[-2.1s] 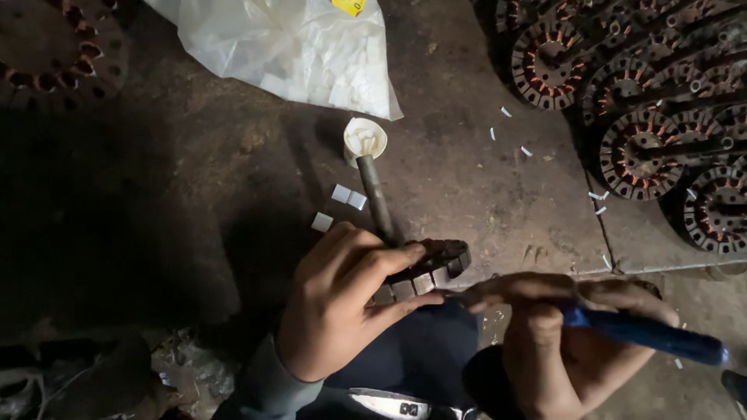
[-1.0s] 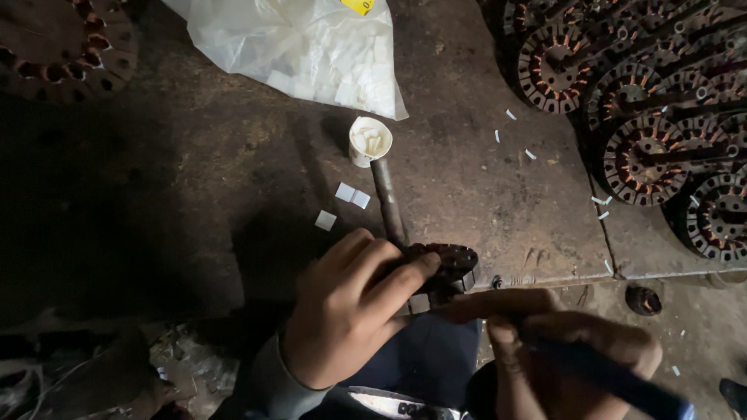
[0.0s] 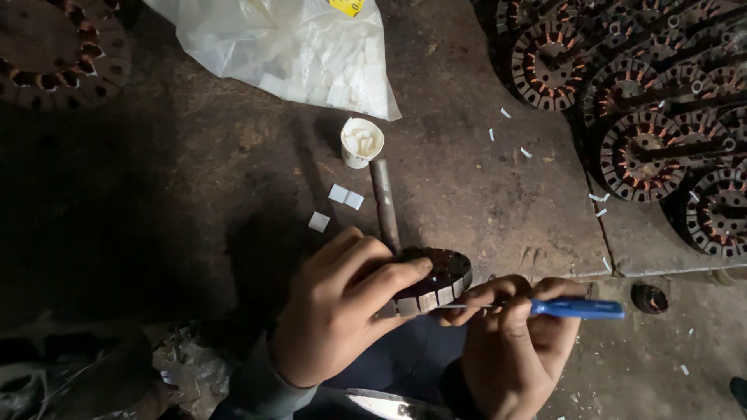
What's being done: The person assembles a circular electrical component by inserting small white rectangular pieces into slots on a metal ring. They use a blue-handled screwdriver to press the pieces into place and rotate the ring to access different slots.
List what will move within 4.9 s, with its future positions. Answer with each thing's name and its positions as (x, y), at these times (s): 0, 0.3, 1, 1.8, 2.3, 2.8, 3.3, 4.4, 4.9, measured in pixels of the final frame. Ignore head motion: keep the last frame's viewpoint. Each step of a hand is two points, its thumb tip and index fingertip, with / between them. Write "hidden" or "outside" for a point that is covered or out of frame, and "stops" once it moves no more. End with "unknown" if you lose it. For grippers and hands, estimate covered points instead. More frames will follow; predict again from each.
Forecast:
slotted metal stator ring with shaft: (420, 282) (420, 282) (420, 283) (422, 283) (410, 284) (392, 274) (386, 271) (388, 263) (392, 271)
blue-handled screwdriver: (539, 308) (543, 313) (540, 313) (517, 373) (554, 376) (436, 362) (409, 309) (417, 301) (463, 393)
left hand: (422, 313)/(425, 261) (419, 311)/(420, 260) (419, 316)/(423, 260) (400, 311)/(427, 260) (426, 313)/(421, 267) (403, 298)/(396, 254) (395, 289)/(384, 249) (404, 278)/(389, 242) (402, 288)/(390, 248)
right hand: (519, 304)/(538, 289) (519, 302)/(533, 295) (517, 307)/(537, 290) (464, 330)/(507, 338) (527, 345)/(570, 361) (420, 357)/(440, 336) (402, 340)/(404, 323) (424, 336)/(425, 320) (430, 353)/(432, 324)

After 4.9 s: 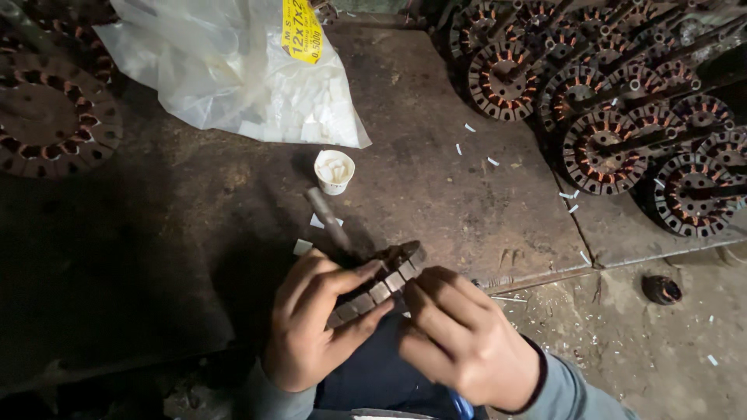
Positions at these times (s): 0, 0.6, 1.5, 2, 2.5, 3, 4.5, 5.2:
slotted metal stator ring with shaft: (375, 286) (365, 284) (375, 282) (413, 292) (403, 287) (284, 278) hidden (259, 258)
blue-handled screwdriver: (455, 394) (431, 353) outside (554, 359) (508, 318) (425, 214) stops
small white rectangular piece: (337, 223) (337, 223) (337, 223) (337, 223) (337, 223) (337, 223) hidden (292, 258)
left hand: (387, 301)/(369, 264) (381, 297)/(359, 267) (387, 293)/(369, 260) (426, 317)/(421, 280) (420, 307)/(395, 278) (314, 286)/(268, 268) (228, 236)/(200, 209) (275, 275)/(256, 239)
right hand: (422, 360)/(418, 331) (400, 354)/(408, 325) outside/(479, 394) (550, 357)/(619, 326) (519, 322)/(553, 302) (419, 227)/(424, 201) (325, 237)/(331, 236) (320, 281)/(322, 270)

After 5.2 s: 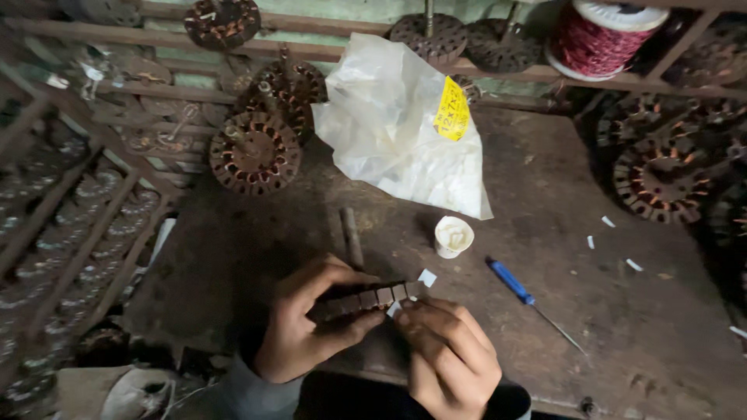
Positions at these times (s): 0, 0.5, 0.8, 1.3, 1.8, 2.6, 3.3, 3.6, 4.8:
slotted metal stator ring with shaft: (366, 300) (375, 299) (372, 301) (385, 305) (389, 312) (365, 323) (376, 362) (375, 351) (395, 302)
small white rectangular piece: (393, 309) (407, 312) (410, 310) hidden hidden hidden (395, 356) (392, 341) hidden
left hand: (375, 319)/(369, 283) (390, 318)/(380, 282) (394, 318)/(384, 281) (403, 320)/(399, 287) (399, 328)/(401, 291) (394, 344)/(379, 300) (396, 394)/(381, 344) (396, 375)/(376, 329) (417, 335)/(389, 290)
right hand: (411, 338)/(416, 328) (422, 318)/(431, 327) (424, 315)/(434, 327) (439, 345)/(434, 331) (421, 358)/(428, 332) (419, 340)/(424, 326) (390, 384)/(397, 329) (390, 376)/(397, 318) (520, 308)/(544, 289)

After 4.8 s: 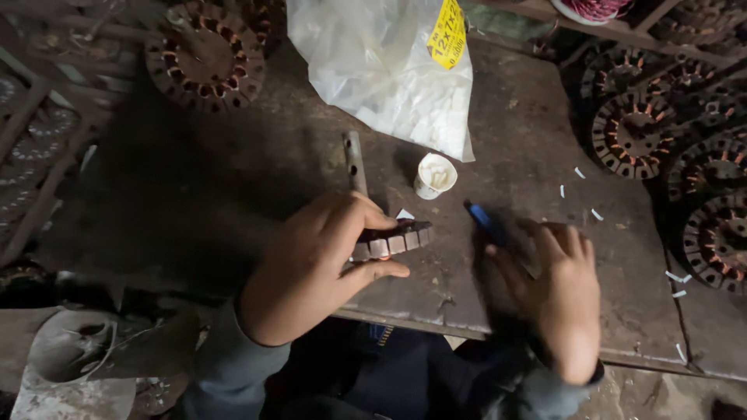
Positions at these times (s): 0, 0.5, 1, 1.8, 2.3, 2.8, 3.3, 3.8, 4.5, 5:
slotted metal stator ring with shaft: (383, 240) (394, 238) (402, 245) (391, 242) (384, 244) (392, 252) (340, 209) (345, 223) (351, 223) (354, 223)
blue-handled screwdriver: (500, 240) (561, 301) (534, 289) (495, 288) (524, 278) (462, 342) (454, 225) (455, 217) stops
small white rectangular piece: hidden hidden hidden hidden hidden hidden (382, 239) (409, 244) (440, 250) (430, 242)
left hand: (404, 275)/(378, 227) (429, 263)/(408, 222) (428, 266)/(408, 229) (416, 270)/(395, 224) (406, 271)/(383, 228) (406, 258)/(393, 234) (354, 224)/(328, 205) (366, 242)/(335, 207) (364, 239)/(346, 205) (356, 240)/(349, 209)
right hand: (498, 250)/(523, 232) (564, 304)/(613, 289) (539, 297)/(592, 290) (496, 288)/(538, 289) (535, 280)/(574, 274) (435, 323)/(481, 322) (459, 234)/(462, 209) (381, 315)/(390, 270) (451, 259)/(454, 243) (450, 258)/(457, 249)

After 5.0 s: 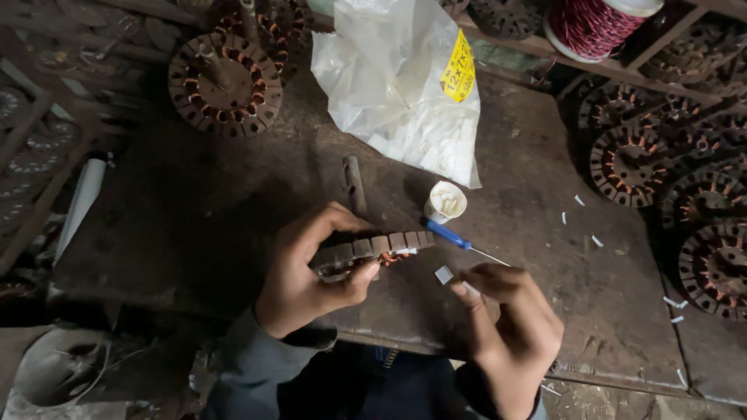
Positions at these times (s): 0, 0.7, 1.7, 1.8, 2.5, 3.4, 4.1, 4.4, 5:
slotted metal stator ring with shaft: (371, 250) (366, 250) (375, 263) (376, 264) (378, 267) (379, 276) (385, 318) (385, 312) (386, 249)
small white rectangular piece: hidden hidden (396, 281) (398, 282) (400, 280) hidden (400, 334) hidden hidden
left hand: (373, 267)/(366, 236) (371, 266)/(353, 240) (381, 281)/(370, 249) (384, 282)/(371, 249) (384, 287)/(382, 252) (398, 311)/(377, 260) (411, 367)/(392, 321) (409, 343)/(389, 295) (384, 261)/(375, 228)
right hand: (463, 285)/(470, 277) (433, 284)/(427, 259) (424, 310)/(423, 289) (424, 296)/(423, 291) (413, 322)/(409, 289) (417, 325)/(410, 296) (399, 345)/(414, 311) (392, 332)/(416, 288) (447, 286)/(455, 270)

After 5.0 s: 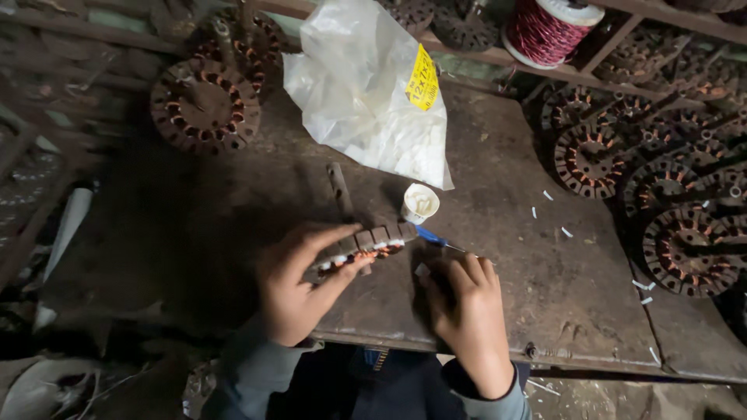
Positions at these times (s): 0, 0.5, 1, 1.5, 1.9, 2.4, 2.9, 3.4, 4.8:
slotted metal stator ring with shaft: (363, 247) (361, 274) (375, 282) (375, 278) (379, 280) (389, 281) (376, 277) (378, 311) (383, 310)
small white rectangular piece: (421, 271) (411, 300) (416, 297) (410, 292) (404, 293) (415, 290) hidden hidden hidden
left hand: (362, 260)/(351, 228) (376, 285)/(367, 248) (381, 302)/(379, 264) (387, 295)/(374, 259) (390, 299)/(377, 262) (397, 303)/(385, 263) (394, 314)/(376, 263) (392, 340)/(376, 287) (383, 344)/(385, 290)
right hand: (428, 283)/(434, 266) (430, 310)/(436, 300) (423, 314)/(435, 304) (424, 320)/(437, 301) (419, 310)/(429, 304) (424, 333)/(421, 293) (413, 313)/(409, 296) (387, 350)/(412, 282) (400, 315)/(414, 278)

